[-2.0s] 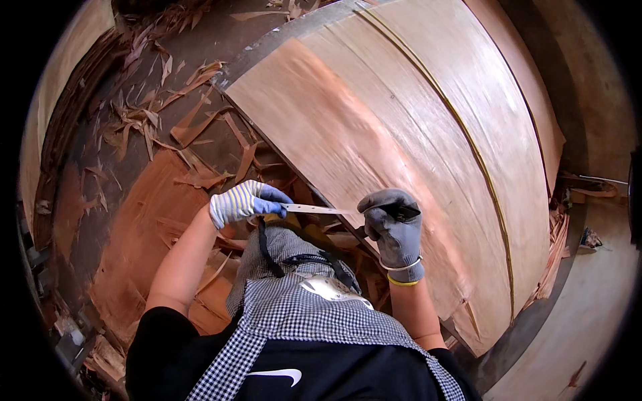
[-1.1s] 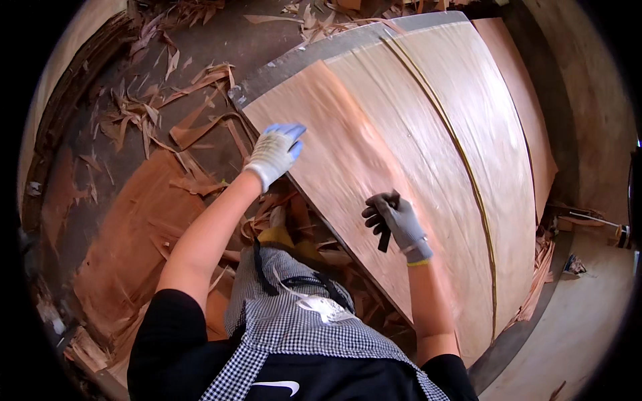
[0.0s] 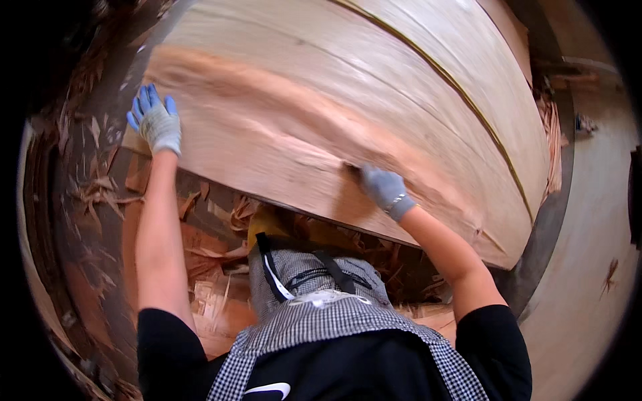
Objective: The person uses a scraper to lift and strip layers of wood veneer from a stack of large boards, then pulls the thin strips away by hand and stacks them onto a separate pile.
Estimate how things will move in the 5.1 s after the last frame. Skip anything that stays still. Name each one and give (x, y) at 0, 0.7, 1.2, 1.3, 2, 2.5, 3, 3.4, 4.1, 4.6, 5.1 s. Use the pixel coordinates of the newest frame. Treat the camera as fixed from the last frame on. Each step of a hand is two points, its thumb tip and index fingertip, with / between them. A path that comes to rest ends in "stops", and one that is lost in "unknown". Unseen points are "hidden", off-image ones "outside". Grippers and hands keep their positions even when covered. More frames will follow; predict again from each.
dark metal scraper knife: (353, 167) (435, 221) (458, 254) (465, 273) (495, 191) (428, 266) (413, 277) (436, 267) (494, 282) (487, 285) (480, 288)
pink veneer strip with a knot: (326, 125) (326, 125) (326, 125) (326, 125) (407, 164) (443, 163) stops
white paper tape strip: (276, 281) (276, 281) (276, 281) (276, 281) (276, 281) (276, 281) (363, 291) (378, 297) (441, 289) (430, 300) (426, 286)
left hand: (172, 96)/(158, 81) (322, 169)/(330, 149) (400, 222)/(413, 211) (399, 222)/(413, 211) (405, 224)/(417, 212) (410, 222)/(421, 209) (408, 221)/(420, 209) (408, 222)/(419, 209) (475, 278)/(483, 261) (487, 291)/(482, 299) (468, 288)/(464, 287)
right hand: (365, 176)/(367, 174) (439, 230)/(440, 226) (460, 259)/(461, 257) (465, 279)/(467, 277) (492, 197)/(494, 195) (425, 273)/(418, 276) (408, 287)/(400, 294) (433, 272)/(421, 273) (488, 279)/(485, 274) (477, 287)/(470, 277) (479, 285)/(474, 278)

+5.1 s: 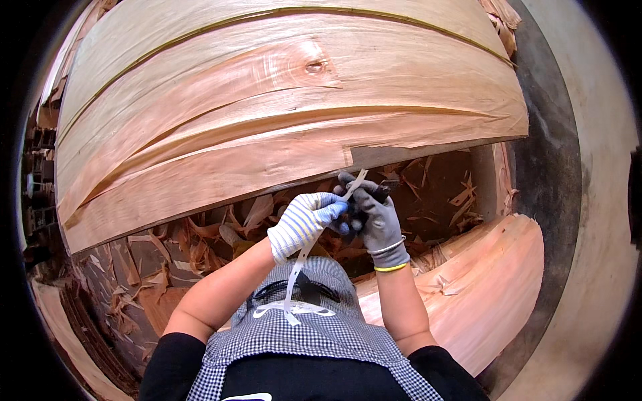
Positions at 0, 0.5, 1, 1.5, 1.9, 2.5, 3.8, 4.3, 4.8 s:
dark metal scraper knife: (379, 191) (401, 187) (352, 148) (359, 151) (264, 189) (220, 163) (95, 240) (119, 190) (129, 196)
white paper tape strip: (316, 236) (367, 210) (335, 151) (343, 156) (246, 194) (210, 196) (83, 239) (111, 212) (119, 209)
left hand: (343, 206)/(349, 208) (340, 243)/(336, 236) (307, 157)/(308, 129) (328, 159)/(335, 143) (179, 176)/(166, 151) (193, 182)/(194, 161) (108, 222)/(109, 206) (107, 214)/(107, 200) (119, 208)/(119, 190)
right hand: (360, 189)/(346, 181) (410, 166)/(401, 168) (338, 150)/(339, 154) (353, 154)/(357, 153) (256, 198)/(260, 199) (217, 167)/(222, 165) (97, 249)/(92, 239) (114, 196)/(118, 200) (127, 199)/(133, 199)

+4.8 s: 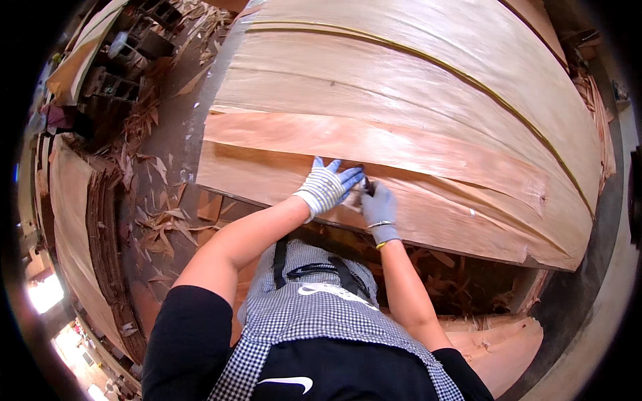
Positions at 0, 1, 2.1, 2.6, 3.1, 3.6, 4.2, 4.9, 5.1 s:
dark metal scraper knife: (368, 186) (257, 173) (232, 189) (234, 212) (232, 195) (289, 157) (318, 203) (278, 212) (276, 216)
long pink veneer patch strip: (366, 206) (366, 206) (366, 206) (366, 206) (366, 206) (366, 206) (366, 206) (378, 200) (376, 192)
white paper tape strip: (355, 195) (233, 164) (219, 156) (217, 159) (224, 150) (217, 167) (217, 167) (221, 134) (217, 130)
left hand: (348, 191)/(361, 172) (221, 152)/(228, 124) (223, 147)/(232, 126) (213, 169)/(224, 153) (207, 187)/(220, 181) (229, 163)/(239, 133) (223, 199)/(239, 175) (229, 177)/(234, 173) (234, 159)/(237, 154)
right hand: (365, 188)/(370, 191) (242, 170)/(248, 174) (220, 185)/(229, 184) (230, 212)/(235, 206) (222, 189)/(222, 196) (284, 142)/(282, 155) (308, 199)/(310, 210) (267, 210)/(270, 219) (268, 215)/(276, 216)

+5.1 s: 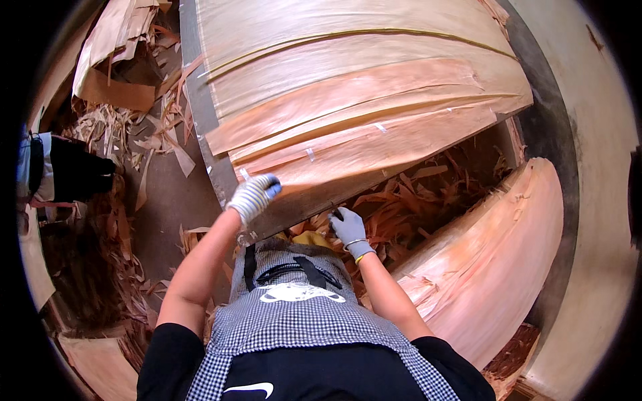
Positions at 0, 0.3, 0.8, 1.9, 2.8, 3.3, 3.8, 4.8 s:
dark metal scraper knife: (336, 213) (312, 173) (353, 218) (462, 225) (509, 93) (532, 80) (518, 99) (517, 100)
pink veneer strip with a knot: (351, 87) (351, 87) (351, 87) (381, 75) (473, 99) (489, 103) (479, 104) (478, 114)
long pink veneer patch strip: (371, 152) (365, 124) (385, 148) stops
thin orange veneer offcut: hidden (308, 158) (367, 200) hidden hidden hidden hidden hidden
left hand: (279, 189)/(276, 185) (257, 124)/(254, 120) (270, 191)/(269, 188) (401, 80)/(399, 66) (502, 96)/(499, 89) (462, 113)/(461, 112) (479, 118)/(480, 114) (489, 128)/(486, 120)
right hand: (330, 216)/(335, 214) (320, 177)/(321, 167) (351, 224)/(357, 215) (462, 225)/(462, 221) (510, 92)/(507, 89) (529, 83)/(526, 80) (514, 100)/(513, 98) (516, 102)/(514, 101)

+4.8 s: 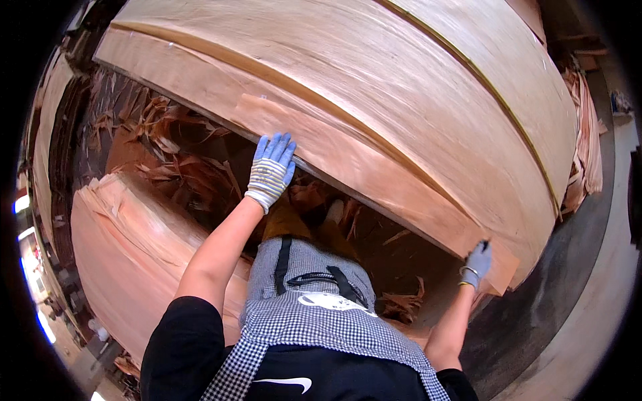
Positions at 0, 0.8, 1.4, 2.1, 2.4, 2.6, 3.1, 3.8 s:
dark metal scraper knife: (485, 245) (283, 130) (420, 264) hidden hidden hidden (456, 388) hidden
pink veneer strip with a knot: (386, 182) (382, 179) (401, 192) (447, 218) (501, 301) (501, 320) (495, 358) (478, 393)
left hand: (293, 162)/(296, 143) (282, 141)/(266, 108) (316, 146)/(306, 107) (315, 145)/(296, 119) (319, 148)/(297, 120) (316, 148)/(299, 120) (324, 135)/(310, 118) (505, 271)/(514, 268)
right hand: (478, 243)/(479, 242) (303, 133)/(304, 127) (423, 267)/(427, 261) (508, 288)/(514, 284) (480, 351)/(481, 351) (462, 369)/(457, 371) (470, 386)/(461, 386) outside

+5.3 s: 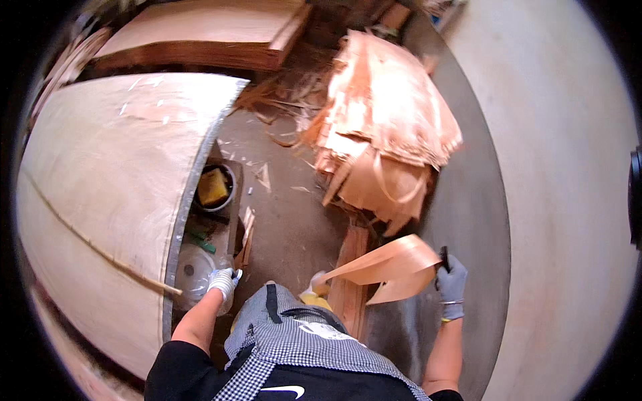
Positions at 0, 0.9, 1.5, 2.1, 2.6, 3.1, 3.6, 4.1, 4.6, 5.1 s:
dark metal scraper knife: (444, 258) (319, 205) (278, 181) (235, 181) (282, 153) (316, 207) (229, 300) (168, 394) (114, 366) (81, 347)
white paper tape strip: hidden (266, 261) (265, 186) (229, 202) (248, 181) (269, 184) (224, 314) outside (148, 396) (96, 362)
left hand: (238, 278)/(232, 280) (324, 214)/(316, 212) (268, 206)/(258, 195) (226, 212)/(230, 215) (219, 215)/(217, 203) (270, 236)/(253, 221) (234, 320)/(230, 319) outside outside outside
right hand: (443, 267)/(444, 265) (332, 200)/(316, 197) (266, 189)/(266, 192) (228, 192)/(232, 193) (285, 154)/(285, 151) (318, 208)/(318, 205) (224, 311)/(222, 310) (170, 398)/(172, 399) (113, 371)/(116, 371) (81, 348)/(83, 348)

